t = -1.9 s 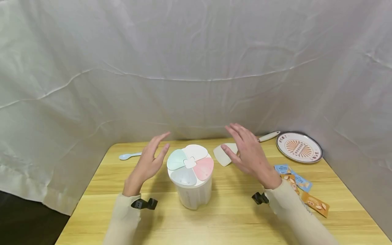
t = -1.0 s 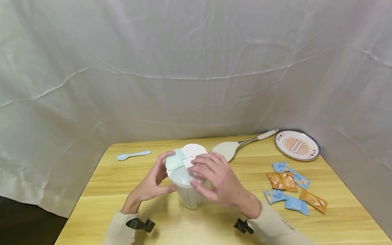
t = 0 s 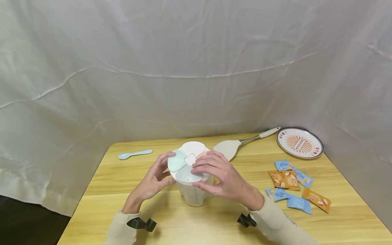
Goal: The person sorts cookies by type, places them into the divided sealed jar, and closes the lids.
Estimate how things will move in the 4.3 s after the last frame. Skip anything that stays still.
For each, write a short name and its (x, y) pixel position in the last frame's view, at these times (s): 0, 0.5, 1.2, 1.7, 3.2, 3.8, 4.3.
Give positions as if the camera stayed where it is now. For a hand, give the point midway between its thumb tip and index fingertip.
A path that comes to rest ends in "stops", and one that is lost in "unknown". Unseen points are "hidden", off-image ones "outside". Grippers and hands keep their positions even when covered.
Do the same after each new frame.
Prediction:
right hand: (193, 179) (193, 179) (196, 160) (198, 151) (250, 150) (266, 159) (272, 169)

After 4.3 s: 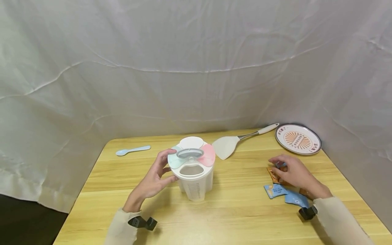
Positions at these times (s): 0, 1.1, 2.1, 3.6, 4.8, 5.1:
orange cookie packet: (273, 175) (274, 175) (257, 163) (230, 151) (195, 162) (191, 169)
right hand: (271, 165) (268, 168) (256, 158) (236, 149) (202, 161) (199, 164)

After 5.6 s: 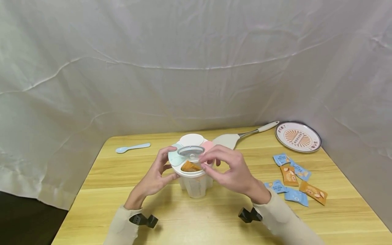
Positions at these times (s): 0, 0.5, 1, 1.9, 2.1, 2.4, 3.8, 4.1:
orange cookie packet: (289, 176) (289, 176) (289, 176) (289, 176) (289, 176) (287, 175) (276, 161) (261, 149)
right hand: (203, 165) (212, 165) (235, 162) (270, 161) (275, 163) (283, 167) (279, 159) (269, 150)

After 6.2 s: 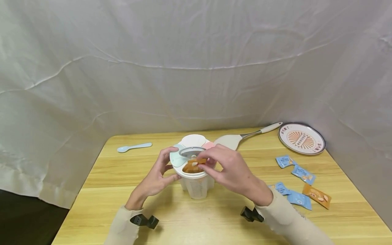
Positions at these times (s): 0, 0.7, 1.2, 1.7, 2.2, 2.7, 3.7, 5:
orange cookie packet: (317, 195) (317, 195) (317, 195) (317, 195) (317, 195) (317, 195) (312, 191) (262, 165)
right hand: (200, 164) (202, 167) (219, 169) (245, 163) (273, 162) (290, 168) (308, 187) (258, 161)

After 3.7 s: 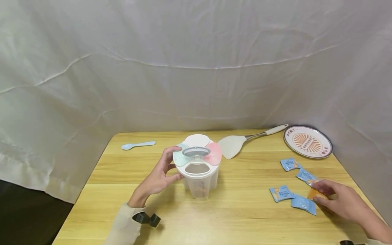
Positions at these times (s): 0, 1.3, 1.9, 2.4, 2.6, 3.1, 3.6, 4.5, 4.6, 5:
orange cookie packet: (317, 196) (265, 167) (238, 159) (221, 158) (214, 160) (200, 164) hidden hidden hidden hidden
right hand: (313, 191) (262, 163) (241, 157) (224, 154) (218, 157) (204, 163) (205, 159) (200, 167) (199, 171) (199, 174)

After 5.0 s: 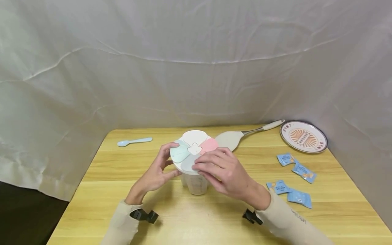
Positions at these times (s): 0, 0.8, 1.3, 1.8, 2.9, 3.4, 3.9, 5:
left hand: (180, 158) (180, 159) (177, 151) (184, 158) stops
right hand: (197, 170) (215, 149) (214, 158) (205, 165) (205, 169) (204, 163) (205, 151) (220, 143)

